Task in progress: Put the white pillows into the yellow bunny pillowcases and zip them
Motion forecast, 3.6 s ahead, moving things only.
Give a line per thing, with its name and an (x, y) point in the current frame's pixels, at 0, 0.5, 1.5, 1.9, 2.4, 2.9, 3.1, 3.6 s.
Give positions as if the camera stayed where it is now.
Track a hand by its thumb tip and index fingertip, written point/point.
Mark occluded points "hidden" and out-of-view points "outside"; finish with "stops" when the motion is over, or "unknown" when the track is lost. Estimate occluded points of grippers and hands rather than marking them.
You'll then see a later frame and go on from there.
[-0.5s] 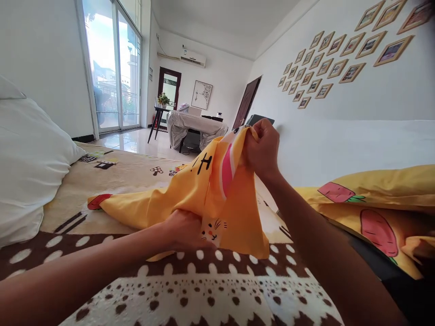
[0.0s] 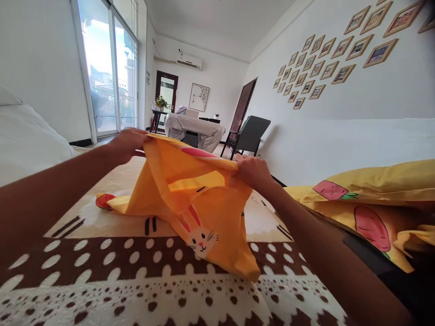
yellow bunny pillowcase: (190, 201) (133, 196) (128, 212) (127, 209) (123, 208) (123, 206) (131, 203) (167, 184)
left hand: (155, 140)/(158, 140) (140, 139)/(133, 138) (162, 170)/(147, 172) (158, 142)/(143, 149) (160, 145)/(143, 151) (148, 133)/(136, 140) (135, 129)/(124, 136) (121, 127)/(117, 131)
right hand: (239, 166)/(238, 164) (236, 201)/(231, 195) (148, 182)/(147, 181) (175, 164)/(173, 173) (168, 197)/(172, 201) (186, 209)/(187, 209) (198, 201)/(196, 200) (235, 146)/(230, 149)

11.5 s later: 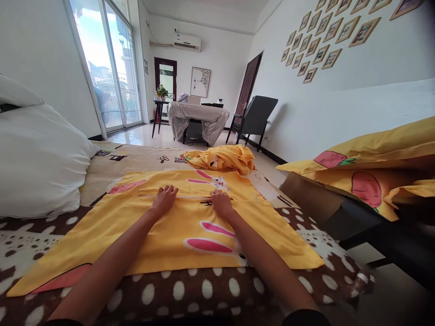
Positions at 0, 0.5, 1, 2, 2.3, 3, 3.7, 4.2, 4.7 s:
left hand: (176, 197)/(177, 195) (185, 215)/(186, 205) (95, 248)/(108, 232) (184, 264)/(197, 258) (147, 263)/(151, 264) (178, 193)/(181, 186) (147, 175)/(144, 172) (165, 178)/(165, 173) (165, 180)/(164, 175)
right hand: (214, 199)/(211, 198) (205, 214)/(204, 204) (270, 234)/(269, 223) (203, 259)/(198, 259) (229, 259)/(224, 261) (188, 206)/(185, 203) (229, 181)/(230, 177) (213, 178)/(213, 174) (219, 182)/(219, 178)

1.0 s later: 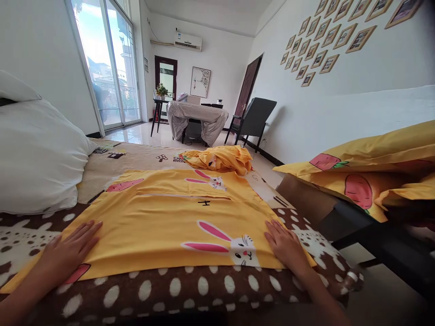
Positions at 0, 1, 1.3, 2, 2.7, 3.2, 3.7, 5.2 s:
yellow bunny pillowcase: (180, 217) (176, 217) (176, 217) (176, 221) (180, 225) (179, 226) (180, 227) (177, 223)
left hand: (91, 245)/(105, 230) (180, 261)/(193, 255) (143, 260)/(148, 261) (176, 192)/(179, 184) (145, 173)/(142, 170) (163, 177)/(164, 172) (162, 179)/(162, 174) (134, 186)/(135, 182)
right hand: (265, 233)/(264, 223) (199, 256)/(194, 256) (224, 257)/(220, 258) (185, 204)/(183, 202) (226, 181)/(228, 177) (211, 178)/(211, 173) (216, 182)/(217, 177) (234, 190)/(232, 187)

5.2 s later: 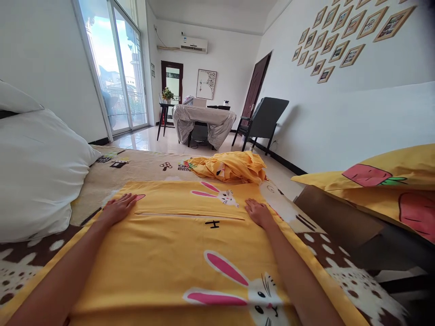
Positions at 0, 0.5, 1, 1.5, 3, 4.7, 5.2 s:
yellow bunny pillowcase: (180, 246) (181, 246) (178, 244) (181, 245) (186, 248) (181, 249) (185, 265)
left hand: (133, 202)/(135, 196) (162, 204)/(164, 194) (193, 210)/(192, 199) (195, 209)/(191, 196) (58, 202)/(51, 201) unknown
right hand: (246, 206)/(244, 201) (222, 215)/(220, 216) (195, 227)/(194, 228) (196, 234)/(193, 233) (193, 231)/(186, 226) (192, 232)/(186, 233) (200, 205)/(206, 184)

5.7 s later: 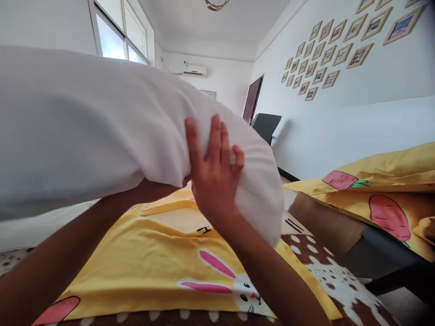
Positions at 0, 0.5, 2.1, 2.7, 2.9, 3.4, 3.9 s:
yellow bunny pillowcase: (180, 258) (180, 258) (180, 258) (180, 258) (180, 258) (132, 257) (135, 258)
white pillow: (139, 131) (171, 156) (227, 169) (220, 214) (215, 222) (217, 224) (255, 227)
right hand: (199, 161)/(183, 126) (212, 153)/(203, 131) (281, 200)/(264, 199) (205, 202)/(198, 161) (201, 197)/(206, 170) (184, 213)/(190, 185) (175, 286)/(167, 258)

